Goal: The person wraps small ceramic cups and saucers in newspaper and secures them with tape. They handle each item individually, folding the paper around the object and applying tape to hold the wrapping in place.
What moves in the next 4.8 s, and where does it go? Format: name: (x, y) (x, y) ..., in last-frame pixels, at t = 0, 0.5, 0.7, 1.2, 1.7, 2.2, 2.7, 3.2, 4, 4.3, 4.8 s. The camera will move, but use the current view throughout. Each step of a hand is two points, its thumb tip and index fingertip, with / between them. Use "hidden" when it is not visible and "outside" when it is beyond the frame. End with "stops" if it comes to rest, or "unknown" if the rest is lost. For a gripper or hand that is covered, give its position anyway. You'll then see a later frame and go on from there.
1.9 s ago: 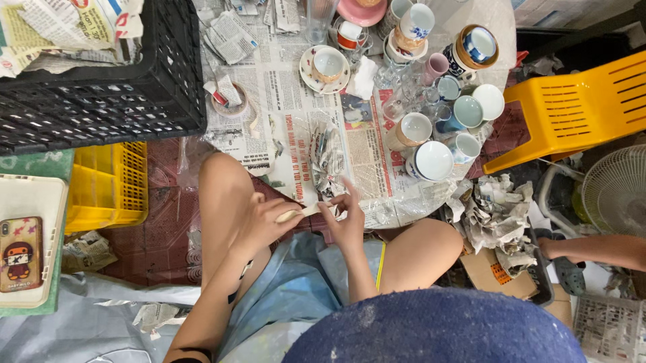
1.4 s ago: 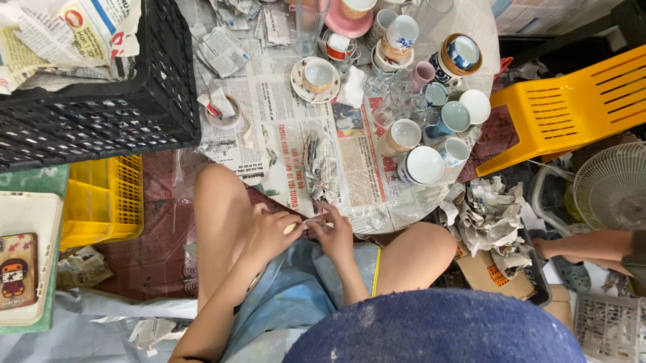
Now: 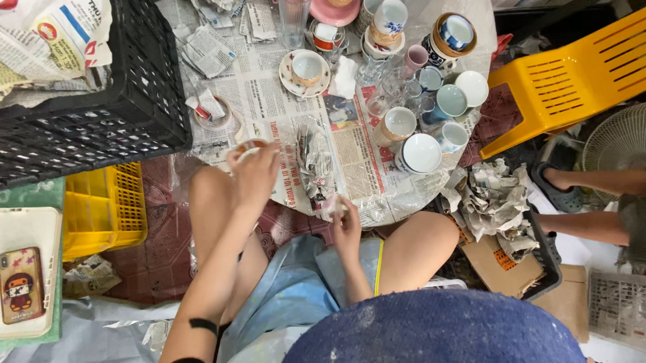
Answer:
roll of clear tape: (248, 156) (260, 162) stops
left hand: (278, 155)/(274, 145) (301, 202)/(313, 173) (312, 197)/(317, 179) (312, 183)/(318, 175) (310, 177)/(312, 171) (309, 178)/(311, 177) (304, 195)/(312, 177) (309, 200)/(312, 176) (305, 196)/(307, 181) stops
right hand: (335, 213)/(342, 197) (358, 209)/(346, 199) (342, 211)/(346, 200) (324, 210)/(323, 199) (316, 208)/(317, 202) (314, 209)/(318, 195) (309, 213)/(317, 187) (313, 208)/(316, 184) (312, 182)/(324, 168) (315, 178)/(318, 175) (311, 178)/(315, 173)

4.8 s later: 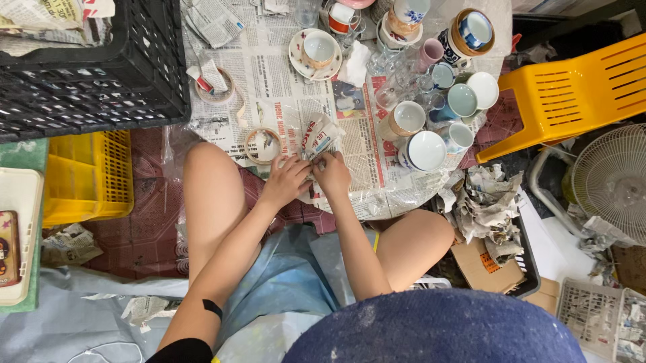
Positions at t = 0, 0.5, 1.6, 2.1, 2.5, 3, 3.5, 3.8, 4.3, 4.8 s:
roll of clear tape: (263, 146) (263, 146) (263, 146) (297, 176) (315, 203) (292, 174) (297, 202) (302, 209) (293, 217) (291, 222)
left hand: (309, 182)/(309, 167) (308, 180)/(310, 166) (292, 173)/(282, 151) (296, 197)/(294, 186) (322, 224)/(321, 205) (296, 193)/(296, 182) (309, 207)/(308, 201) (319, 213)/(314, 212) (306, 218)/(305, 215) (302, 222)/(300, 219)
right hand: (316, 166)/(319, 162) (331, 182)/(331, 170) (324, 197)/(339, 167) (314, 190)/(317, 167) (330, 188)/(331, 184) (315, 207)/(315, 203) (335, 210)/(347, 199) (322, 203)/(343, 192) (329, 207)/(331, 201) (321, 224)/(314, 221)

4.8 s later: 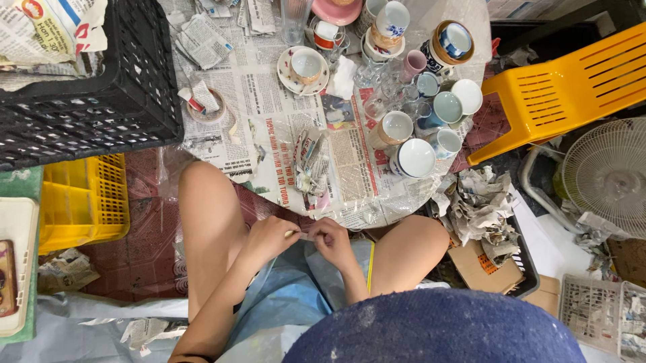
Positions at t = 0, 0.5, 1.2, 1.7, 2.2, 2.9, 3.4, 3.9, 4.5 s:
roll of clear tape: (288, 234) (286, 230) (217, 170) (258, 137) stops
newspaper-wrapped ceramic piece: (311, 161) (311, 161) (311, 161) (311, 161) (318, 169) (317, 171) (318, 170) (323, 175) (315, 173)
left hand: (298, 234)/(296, 231) (298, 226)/(296, 224) (231, 157)/(226, 154) (293, 156)/(283, 134) (310, 174)/(311, 161) (319, 197)/(315, 173) (319, 201)/(314, 185) (316, 202)/(312, 191) (314, 204)/(313, 180)
right hand: (317, 234)/(310, 232) (305, 230)/(306, 224) (338, 233)/(337, 229) (389, 204)/(399, 193) (371, 207)/(377, 195) (340, 159)/(332, 148) (337, 182)/(339, 174) (324, 156)/(335, 138) (308, 182)/(311, 169)

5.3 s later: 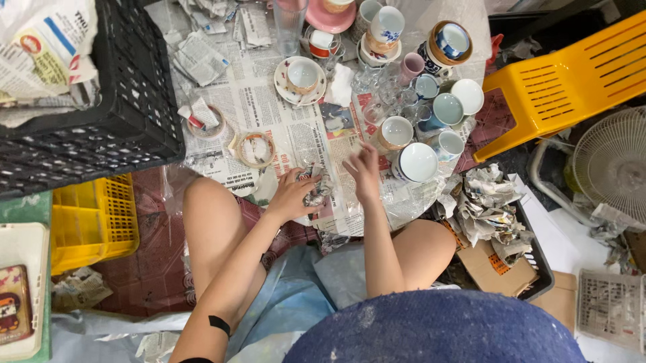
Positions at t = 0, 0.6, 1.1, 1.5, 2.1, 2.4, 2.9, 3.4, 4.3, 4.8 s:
left hand: (321, 208)/(317, 183) (320, 208)/(307, 172) (320, 208)/(318, 167) (319, 208)/(314, 162) (322, 206)/(313, 172) stops
right hand: (354, 155)/(362, 143) (316, 161)/(320, 152) (325, 157)/(329, 154) (332, 161)/(337, 153) (334, 178)/(338, 159) (323, 176)/(333, 168) (318, 177)/(332, 168) (317, 175)/(332, 170) (327, 189)/(350, 176) (329, 189)/(329, 186)

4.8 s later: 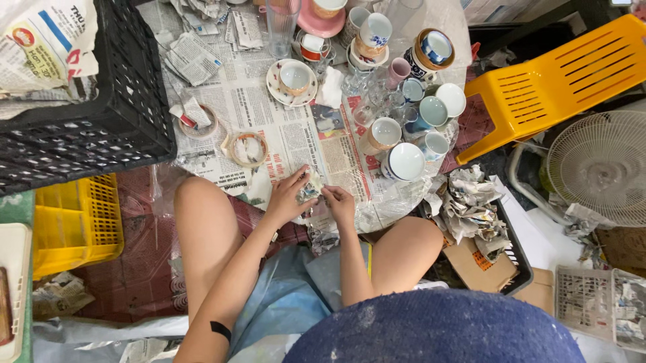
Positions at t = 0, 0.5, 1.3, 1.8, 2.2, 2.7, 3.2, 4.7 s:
newspaper-wrapped ceramic piece: (309, 188) (310, 192) (304, 187) (302, 188) (297, 192) (294, 191) (301, 201) (293, 197)
left hand: (315, 201)/(307, 175) (318, 188)/(308, 176) (284, 196)/(283, 189) (291, 192)/(283, 178) (299, 206)/(292, 196) (304, 210)/(296, 203) (290, 198)/(281, 185) (289, 193)/(288, 180)
right hand: (324, 189)/(324, 187) (321, 192)/(324, 186) (300, 216)/(302, 202) (314, 197)/(321, 186) (312, 193)/(318, 175) (295, 172)/(293, 162) (318, 197)/(320, 185) (289, 216)/(304, 185)

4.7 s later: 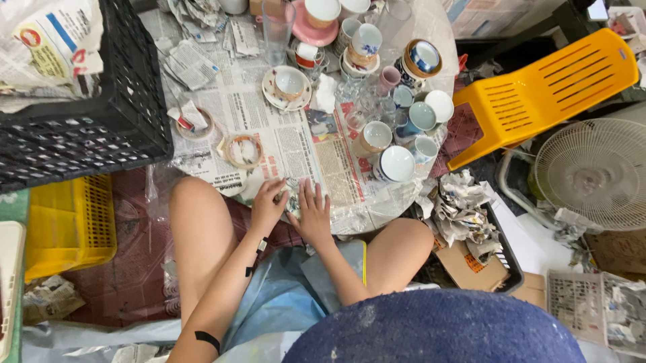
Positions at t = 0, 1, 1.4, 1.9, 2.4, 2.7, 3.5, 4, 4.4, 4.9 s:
newspaper-wrapped ceramic piece: (292, 197) (292, 202) (298, 204) (310, 192) (333, 159) (332, 125) stops
small beige and white teacup: (376, 136) (376, 136) (376, 136) (376, 136) (376, 136) (376, 136) (376, 136) (380, 137) (299, 188) (291, 193)
left hand: (287, 193)/(287, 181) (287, 193)/(274, 180) (286, 195)/(279, 185) (284, 191)/(290, 184) (297, 197)/(297, 192) (300, 196)/(298, 193) (304, 201)/(303, 192) (297, 204)/(295, 196) (269, 190)/(264, 176) (247, 174)/(247, 158)
right hand: (288, 216)/(302, 185) (293, 217)/(300, 194) (316, 206)/(325, 192) (328, 201)/(332, 194) (346, 170)/(344, 164) (342, 135)/(343, 128) (376, 167)/(387, 155) (369, 156)/(370, 154) (307, 210)/(300, 202) (304, 205)/(305, 190)

